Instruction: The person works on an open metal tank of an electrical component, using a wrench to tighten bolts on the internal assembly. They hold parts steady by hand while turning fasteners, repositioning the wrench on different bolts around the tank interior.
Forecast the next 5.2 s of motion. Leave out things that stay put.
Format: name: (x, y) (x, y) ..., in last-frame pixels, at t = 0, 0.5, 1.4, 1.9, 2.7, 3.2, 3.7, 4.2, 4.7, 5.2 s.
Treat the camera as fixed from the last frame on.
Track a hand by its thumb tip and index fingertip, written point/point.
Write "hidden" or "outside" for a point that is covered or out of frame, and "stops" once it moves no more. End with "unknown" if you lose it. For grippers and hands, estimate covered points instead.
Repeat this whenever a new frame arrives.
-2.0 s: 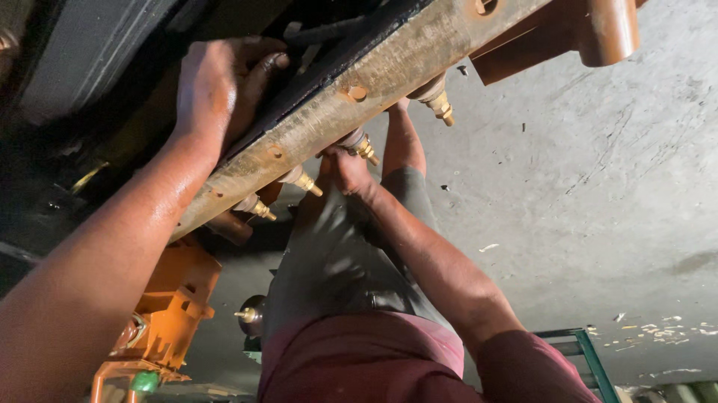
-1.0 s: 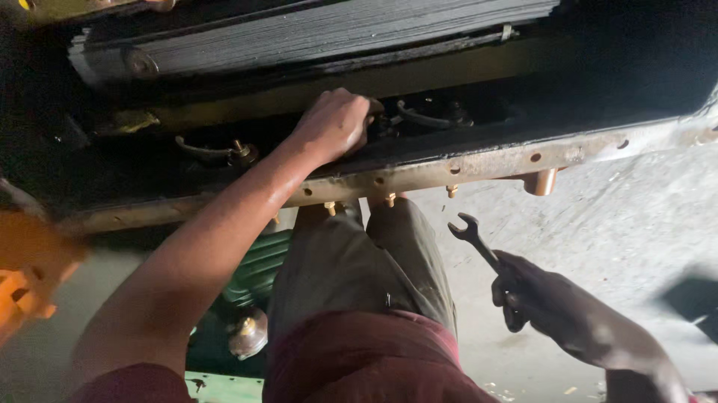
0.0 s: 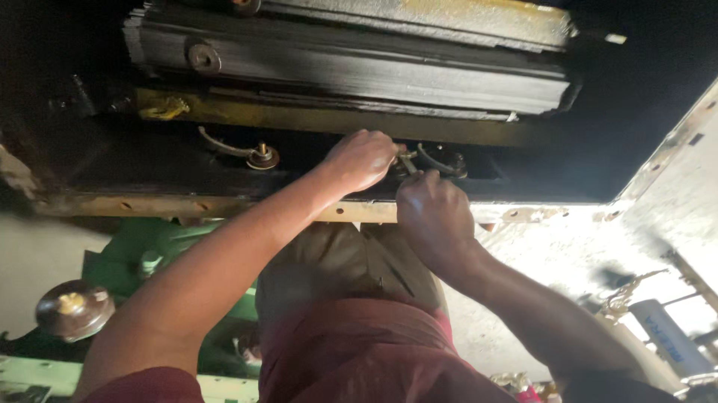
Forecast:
steel open-end wrench: (411, 169) hidden hidden hidden (461, 150) (519, 161) (496, 151) (492, 132) (487, 124) (489, 121)
left hand: (394, 158)/(395, 158) (405, 146)/(402, 145) (426, 128)/(431, 122) (418, 130)/(413, 130) (415, 142)/(409, 141) (398, 150)/(392, 152) (370, 140)/(366, 139) (359, 125)/(349, 116) (362, 122)/(359, 113) (360, 122)/(354, 107)
right hand: (419, 196)/(421, 190) (415, 182)/(416, 182) (420, 159)/(422, 150) (424, 177)/(425, 166) (491, 160)/(493, 156) (523, 178)/(523, 176) (503, 164)/(516, 158) (498, 152)/(508, 152) (497, 146)/(504, 147) (497, 142)/(503, 146)

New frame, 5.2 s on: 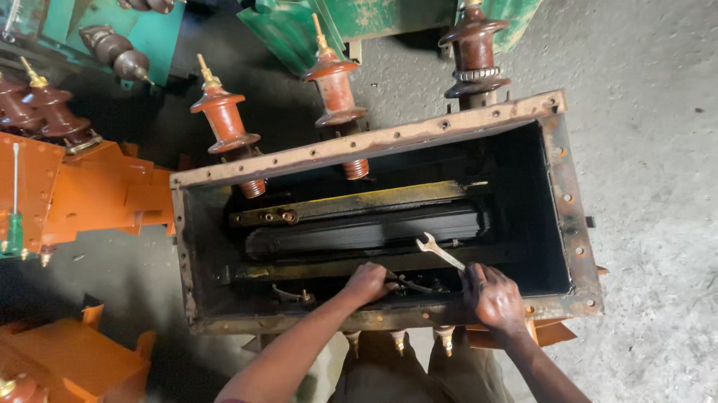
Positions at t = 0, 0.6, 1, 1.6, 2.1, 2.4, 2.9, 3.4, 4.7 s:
steel open-end wrench: (451, 260) (450, 260) (449, 260) (449, 261) (450, 259) (452, 258) (455, 260) (462, 270) (400, 312)
left hand: (393, 286)/(387, 276) (392, 284)/(392, 278) (393, 287)/(394, 281) (393, 287)/(388, 280) (392, 285)/(394, 279) (395, 285)/(393, 281) (394, 284)/(388, 284) (392, 291)/(388, 293) (384, 311)/(401, 301)
right hand: (464, 273)/(472, 275) (463, 273)/(472, 275) (464, 274)/(472, 275) (464, 275)/(472, 277) (465, 273)/(474, 276) (467, 272)/(475, 274) (470, 280)/(479, 272) (473, 279)/(479, 281) (389, 343)/(394, 342)

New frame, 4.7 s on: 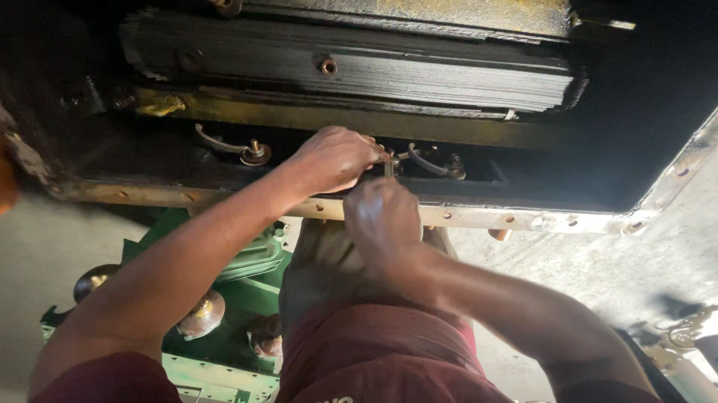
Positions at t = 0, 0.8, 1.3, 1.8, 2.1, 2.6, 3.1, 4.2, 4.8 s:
steel open-end wrench: (388, 175) (390, 180) (371, 179) (379, 177) (373, 170) (391, 172) (394, 188) (376, 198) (351, 182)
left hand: (365, 167)/(389, 158) (371, 165)/(387, 158) (368, 170)/(382, 165) (367, 169)/(376, 167) (373, 165)/(377, 157) (372, 167)/(383, 165) (385, 172)/(395, 169) (395, 172)/(383, 170) (342, 172)/(357, 167)
right hand: (370, 211)/(375, 210) (372, 216)/(377, 203) (338, 212)/(334, 190) (351, 224)/(342, 202) (331, 214)/(318, 198) (366, 249)/(374, 231) (372, 274)/(390, 252) (367, 251)/(356, 223) (314, 216)/(316, 191)

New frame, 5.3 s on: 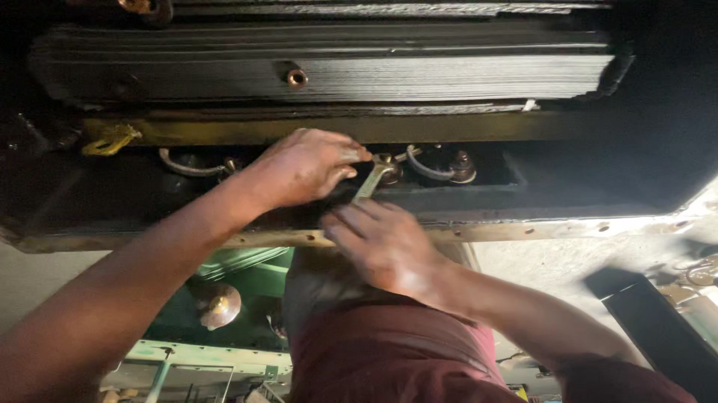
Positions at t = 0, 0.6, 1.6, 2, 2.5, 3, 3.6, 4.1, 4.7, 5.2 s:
steel open-end wrench: (365, 193) (471, 198) (361, 209) (462, 202) (633, 155) (616, 102) (570, 82) (566, 83) (559, 79) (554, 73)
copper hex nut: (385, 162) (390, 161) (387, 163) (390, 163) (385, 158) (362, 150) (372, 148) (369, 146) hidden hidden
left hand: (352, 175)/(368, 157) (362, 173)/(389, 146) (351, 165)/(390, 152) (382, 166)/(387, 153) (382, 154)/(362, 156) (357, 151)/(363, 138) (373, 146)/(369, 135) (366, 142)/(363, 130) (368, 139)/(351, 138) (366, 132)/(360, 133)
right hand: (358, 251)/(341, 225) (520, 233)/(510, 224) (344, 267)/(333, 233) (521, 260)/(500, 233) (615, 216)/(635, 204) (597, 136)/(598, 139) (574, 122)/(575, 127) (570, 119)/(573, 134) (565, 122)/(572, 131) (561, 114)/(566, 129)

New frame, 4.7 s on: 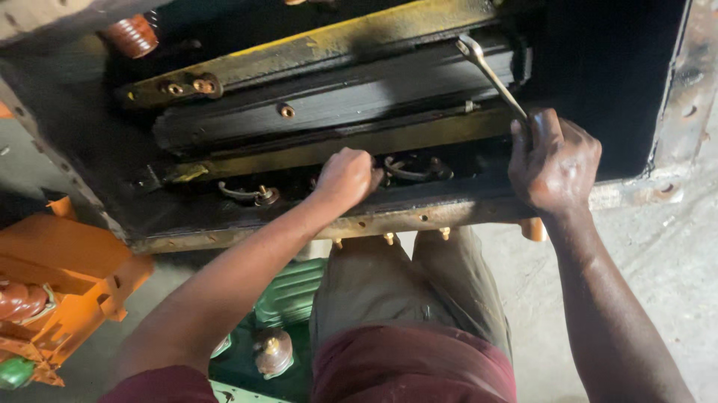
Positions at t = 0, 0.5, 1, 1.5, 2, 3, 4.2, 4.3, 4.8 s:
left hand: (378, 173)/(365, 174) (378, 169)/(375, 172) (377, 170)/(374, 160) (378, 172)/(373, 162) (380, 172)/(377, 164) (380, 169)/(377, 161) stops

